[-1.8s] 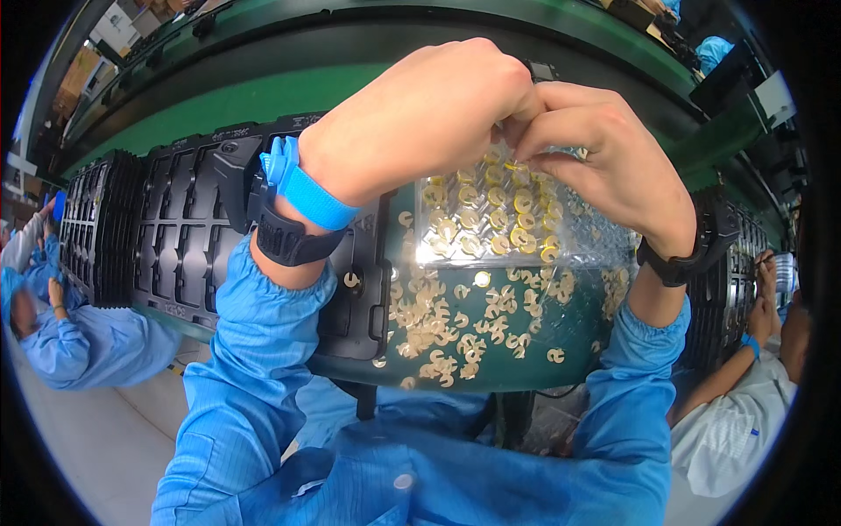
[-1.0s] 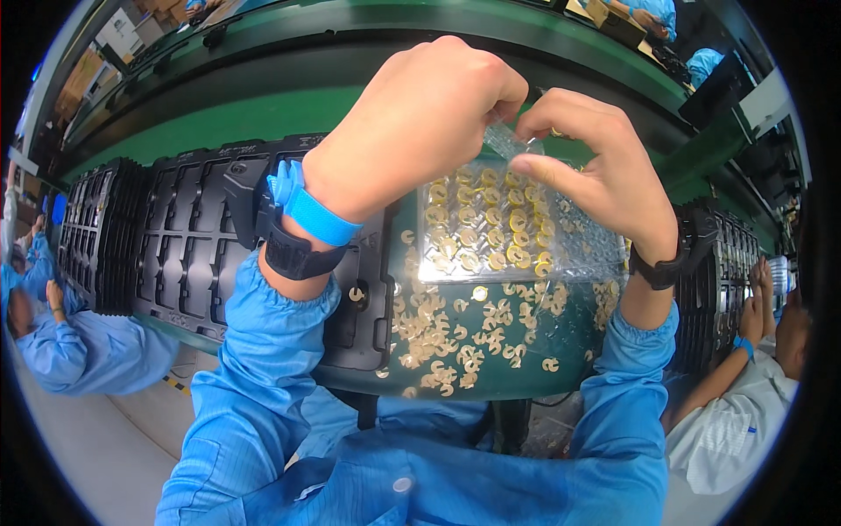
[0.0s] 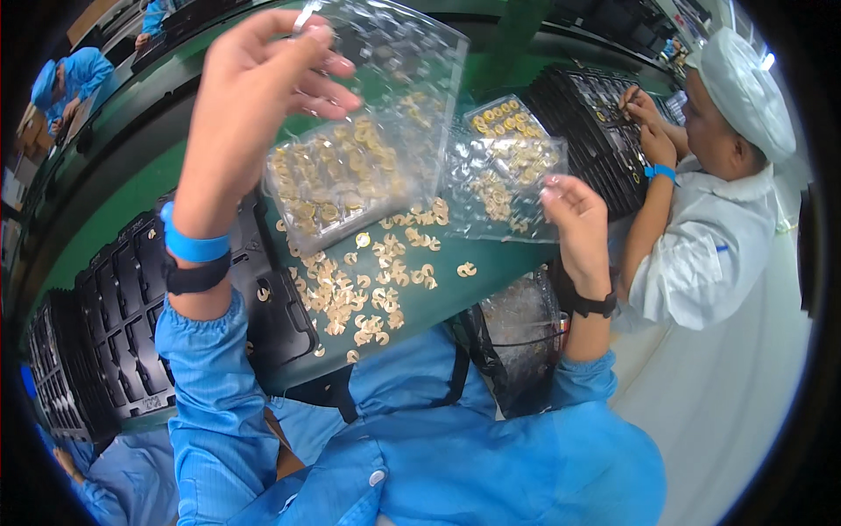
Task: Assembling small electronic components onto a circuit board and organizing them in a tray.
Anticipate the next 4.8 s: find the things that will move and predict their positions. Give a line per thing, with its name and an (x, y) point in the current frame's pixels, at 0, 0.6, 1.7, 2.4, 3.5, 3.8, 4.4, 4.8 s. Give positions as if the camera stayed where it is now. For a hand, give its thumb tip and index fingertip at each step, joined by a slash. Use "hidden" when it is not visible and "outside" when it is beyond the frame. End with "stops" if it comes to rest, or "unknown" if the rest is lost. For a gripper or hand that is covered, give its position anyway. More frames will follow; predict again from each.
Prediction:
empty clear plastic blister tray: (374, 105) (608, 373) (513, 322) (506, 330) (506, 330) hidden hidden hidden
empty clear plastic blister tray: (502, 188) (581, 302) (516, 326) (508, 336) (508, 336) hidden hidden hidden
clear blister tray with a few yellow rings: (427, 121) (427, 121) (427, 121) (427, 121) (417, 60) (351, 124) (335, 129) (357, 102)
left hand: (331, 32)/(335, 32) (533, 203)/(492, 135) (344, 4)/(356, 1) outside (324, 34)/(320, 65) (325, 98)/(318, 79) (313, 125)/(326, 77) (317, 99)/(330, 60)
right hand: (542, 195)/(543, 174) (611, 274)/(628, 224) (538, 269)/(549, 266) (541, 280)/(544, 282) (455, 51)/(464, 48) (369, 168)/(361, 159) (370, 171)/(366, 157) (366, 151)/(343, 124)

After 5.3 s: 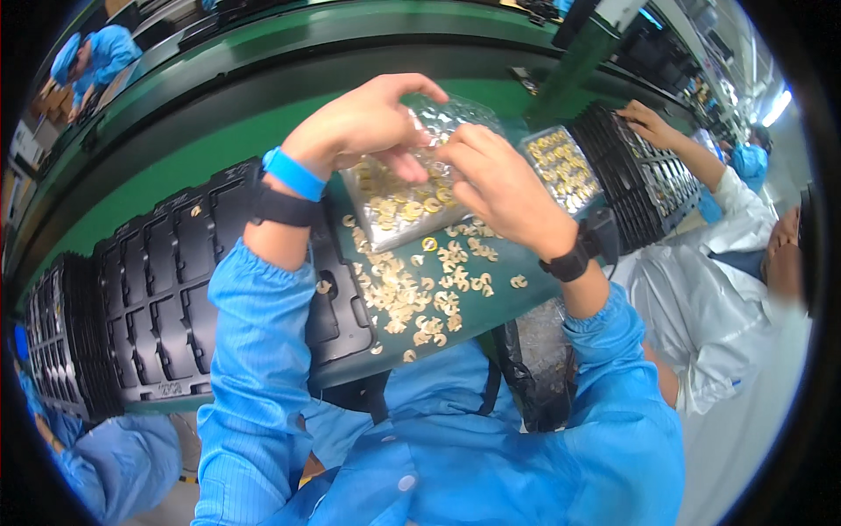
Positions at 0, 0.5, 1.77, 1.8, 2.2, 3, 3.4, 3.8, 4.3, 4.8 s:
clear blister tray with a few yellow rings: (440, 142) (435, 138) (456, 138) (456, 137) (436, 141) (429, 143) (436, 134) (456, 120) (456, 108) (488, 99)
left hand: (432, 140)/(443, 106) (431, 127)/(441, 98) (444, 127)/(453, 108) (443, 128)/(452, 109) (432, 133)/(445, 115) (431, 127)/(444, 118) (440, 106)/(445, 109) (458, 106)/(464, 91) (449, 107)/(466, 65) (468, 96)/(463, 40)
right hand: (461, 183)/(446, 160) (460, 166)/(456, 151) (470, 163)/(464, 140) (469, 164)/(462, 141) (457, 165)/(449, 148) (444, 159)/(449, 142) (448, 145)/(456, 136) (464, 136)/(473, 130) (456, 130)/(474, 128) (486, 118)/(498, 109)

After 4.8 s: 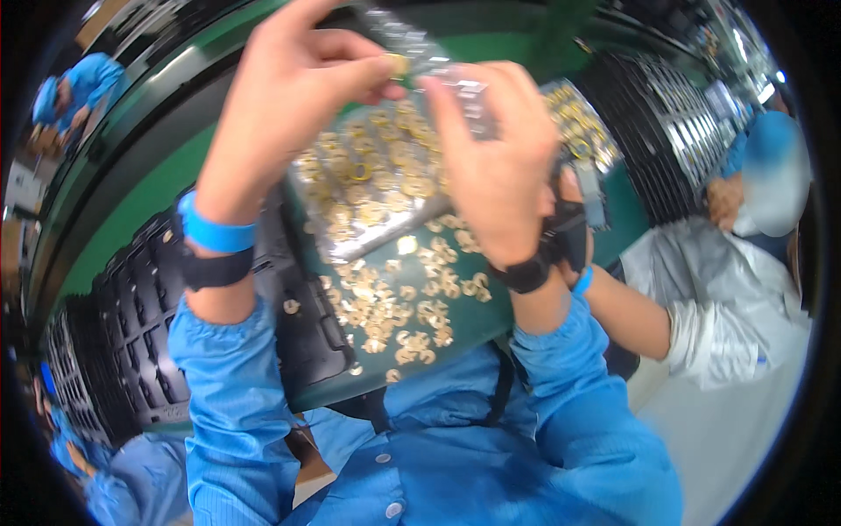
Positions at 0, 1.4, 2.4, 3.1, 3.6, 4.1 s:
clear blister tray with a few yellow rings: (434, 66) (568, 340) (557, 340) hidden hidden hidden
left hand: (398, 67)/outside (359, 130)/(365, 120) (372, 105)/(346, 93) (355, 115)/(345, 119) (348, 114)/(345, 115) (379, 103)/(379, 99)
right hand: (435, 92)/(450, 78) (577, 347)/(583, 333) (605, 278)/(606, 277) (462, 145)/(463, 140) (466, 145)/(466, 142) (496, 135)/(491, 135)

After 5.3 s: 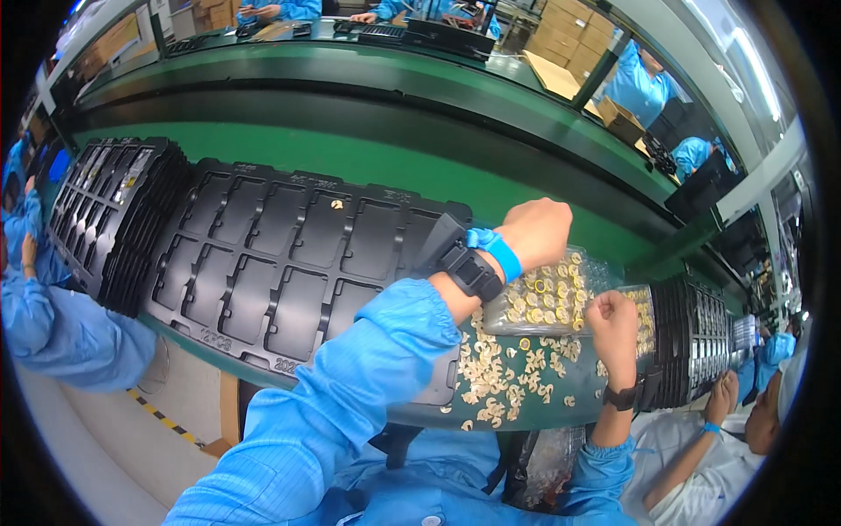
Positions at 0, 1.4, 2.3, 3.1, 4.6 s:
clear blister tray full of yellow rings: (539, 289) (542, 287) (542, 288) (546, 284) (538, 258)
left hand: (551, 241)/(544, 236) (544, 222)/(527, 215) (510, 234)/(506, 237) (510, 234)/(515, 230) (511, 215)/(520, 211)
right hand: (593, 307)/(595, 311) (596, 292)/(581, 294) (599, 293)/(583, 294) (600, 291)/(584, 292) (601, 276)/(584, 271)

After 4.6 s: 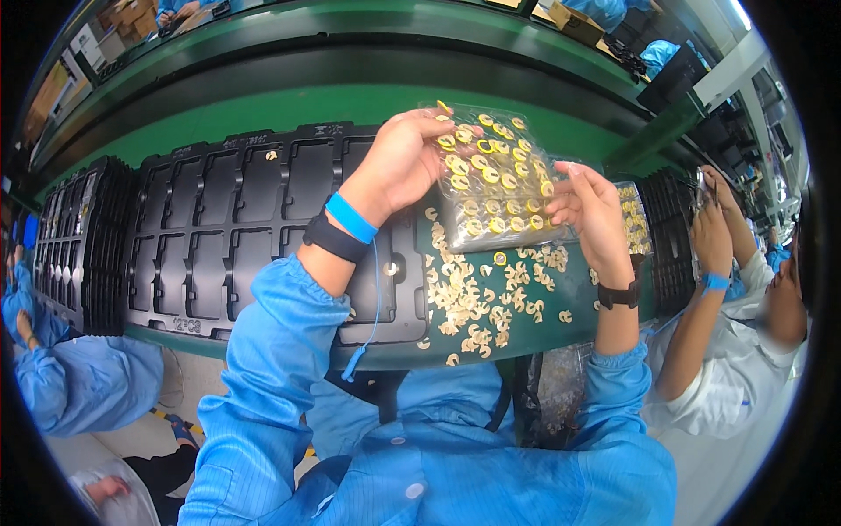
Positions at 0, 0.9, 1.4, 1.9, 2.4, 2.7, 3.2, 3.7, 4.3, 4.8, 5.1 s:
clear blister tray full of yellow rings: (489, 158) (469, 145) (459, 139) (459, 146) (461, 147) (463, 149) (458, 152) (459, 155) (470, 155) (464, 153) (460, 152)
left hand: (447, 118)/(459, 112) (432, 113)/(439, 105) (425, 108)/(431, 95) (433, 117)/(429, 98) (432, 121)/(428, 102) (435, 122)/(431, 104) (447, 132)/(430, 106) (429, 109)/(438, 106) (437, 119)/(440, 109) (406, 108)/(427, 111) (388, 114)/(406, 111)
right hand: (570, 168)/(551, 167) (531, 178)/(528, 166) (538, 185)/(530, 176) (523, 172)/(513, 152) (539, 156)/(530, 143) (529, 160)/(519, 145) (518, 166)/(513, 133) (521, 168)/(509, 150) (491, 185)/(482, 147) (496, 170)/(496, 145) (433, 164)/(446, 103)

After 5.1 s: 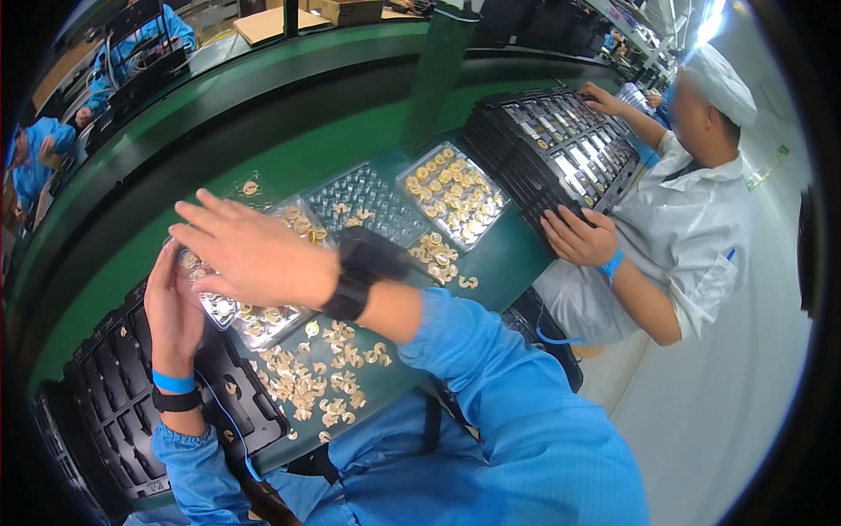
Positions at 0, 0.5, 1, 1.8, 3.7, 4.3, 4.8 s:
clear blister tray full of yellow rings: (234, 247) (233, 243) (227, 240) (228, 232) (229, 232) (226, 233) (211, 229)
left hand: (167, 248)/(181, 232) (165, 244)/(186, 225) (161, 249)/(184, 225) (153, 243)/(174, 222) (152, 244)/(172, 228) (164, 238)/(185, 222) (153, 235)/(174, 215)
right hand: (201, 289)/(180, 227) (217, 289)/(202, 265) (247, 297)/(235, 280) (255, 286)/(265, 278) (248, 281)/(267, 273) (270, 270)/(268, 263) (265, 263)/(262, 256)

